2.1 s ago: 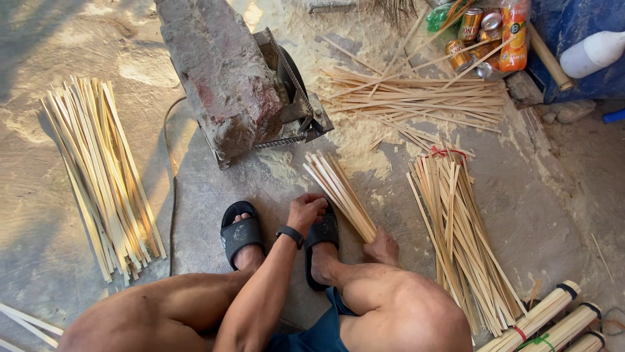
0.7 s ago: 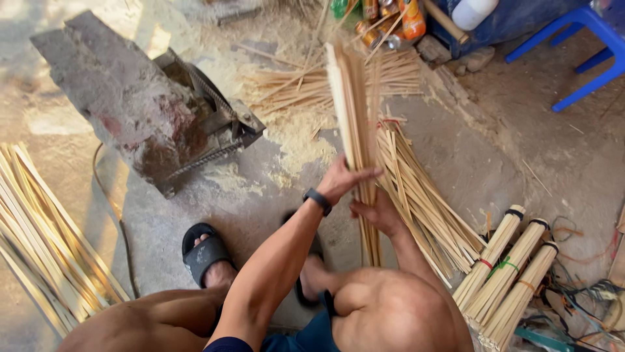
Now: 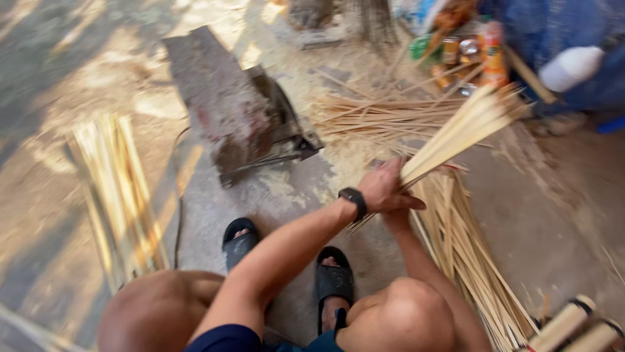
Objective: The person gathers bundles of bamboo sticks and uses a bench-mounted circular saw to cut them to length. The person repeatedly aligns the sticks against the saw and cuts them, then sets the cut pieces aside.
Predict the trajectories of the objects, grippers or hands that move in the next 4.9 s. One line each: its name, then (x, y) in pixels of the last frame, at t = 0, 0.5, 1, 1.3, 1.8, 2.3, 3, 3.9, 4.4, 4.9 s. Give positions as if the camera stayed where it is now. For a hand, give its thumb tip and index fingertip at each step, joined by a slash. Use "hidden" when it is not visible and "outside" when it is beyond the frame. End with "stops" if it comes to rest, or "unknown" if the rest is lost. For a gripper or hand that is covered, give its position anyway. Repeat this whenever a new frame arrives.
bundle of pale bamboo sticks: (430, 156) (194, 115) (116, 191) (138, 196) hidden hidden hidden hidden hidden hidden
bundle of tan bamboo sticks: hidden hidden hidden hidden (496, 229) (475, 233) (464, 232) (453, 240) (466, 249) (477, 271)
red tie band: (451, 166) (451, 166) (451, 166) (451, 166) (451, 166) (451, 166) (451, 166) (427, 162) (438, 124) (405, 102)
left hand: (420, 202)/(409, 159) (179, 186)/(174, 178) (137, 224)/(126, 231) (174, 232)/(130, 226) (266, 219)/(272, 196) (379, 222)/(379, 213) (392, 221)/(391, 212) (426, 143)/(428, 143) (441, 80)/(445, 84) unknown
right hand: (386, 180)/(391, 180) (171, 142)/(181, 130) (343, 197)/(348, 186) (461, 210)/(471, 202) (477, 229)/(511, 226) (462, 238)/(488, 235) (474, 251)/(481, 250) (459, 268)/(468, 264) (464, 274)/(467, 271) (470, 304)/(472, 303)

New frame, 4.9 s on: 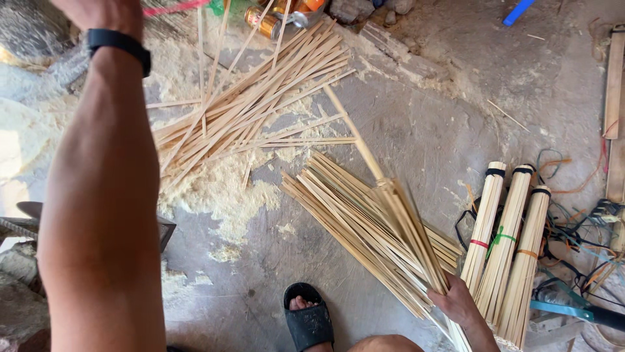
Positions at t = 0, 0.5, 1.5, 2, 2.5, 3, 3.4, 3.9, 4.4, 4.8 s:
bundle of tan bamboo sticks: (418, 244) (425, 230) (285, 307) (279, 271) (309, 319) (305, 307) (288, 326) (275, 309) (249, 323) (242, 318)
red tie band: (237, 103) (180, 95) stops
single bamboo stick: hidden hidden (357, 289) (431, 286) (415, 252) (329, 246) hidden hidden hidden hidden
right hand: (429, 289)/(430, 283) (425, 281)/(427, 271) (329, 264)/(345, 244) (409, 274)/(410, 268) (337, 309)/(339, 280) (292, 350)/(282, 276) (266, 342)/(269, 284) (305, 318)/(304, 290) (248, 295)/(246, 284) (227, 293)/(226, 287)

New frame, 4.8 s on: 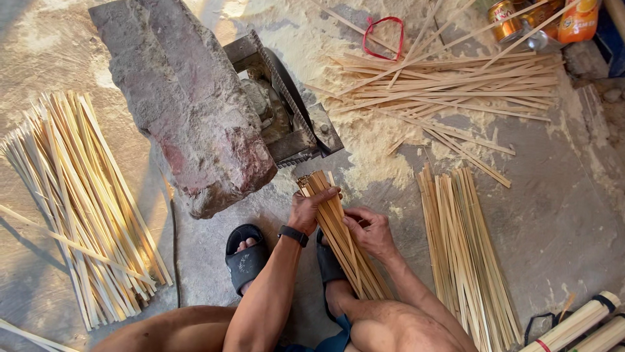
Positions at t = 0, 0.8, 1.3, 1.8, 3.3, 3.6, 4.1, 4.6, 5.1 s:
single bamboo stick: hidden (331, 165) (350, 193) (345, 183) (358, 201) (398, 235) stops
left hand: (332, 191)/(333, 188) (324, 181)/(324, 177) (327, 179)/(324, 178) (319, 177)/(322, 178) (320, 177)/(325, 175) (321, 179)/(321, 177) (321, 178)/(320, 177) (321, 177)/(319, 175) (324, 181)/(321, 180)
right hand: (346, 217)/(344, 212) (328, 166)/(330, 169) (351, 196)/(353, 189) (339, 179)/(340, 175) (348, 196)/(349, 187) (350, 196)/(349, 189) (332, 172)/(330, 167) (340, 202)/(341, 192) (330, 170)/(329, 163)

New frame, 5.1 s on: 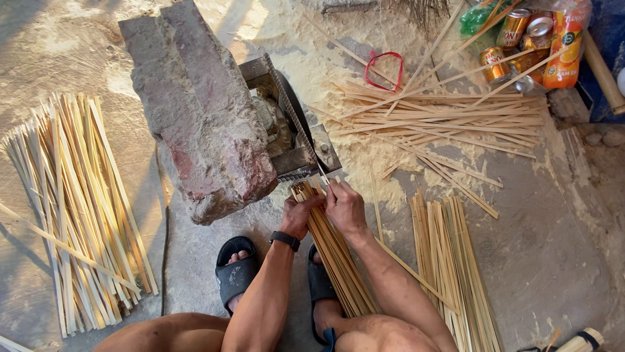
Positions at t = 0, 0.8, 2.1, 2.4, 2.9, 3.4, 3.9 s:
right hand: (329, 188)/(328, 181) (340, 200)/(340, 193) (339, 200)/(339, 194) (344, 219)/(341, 216) (331, 192)/(331, 186) (342, 220)/(341, 213) (331, 188)/(331, 179)

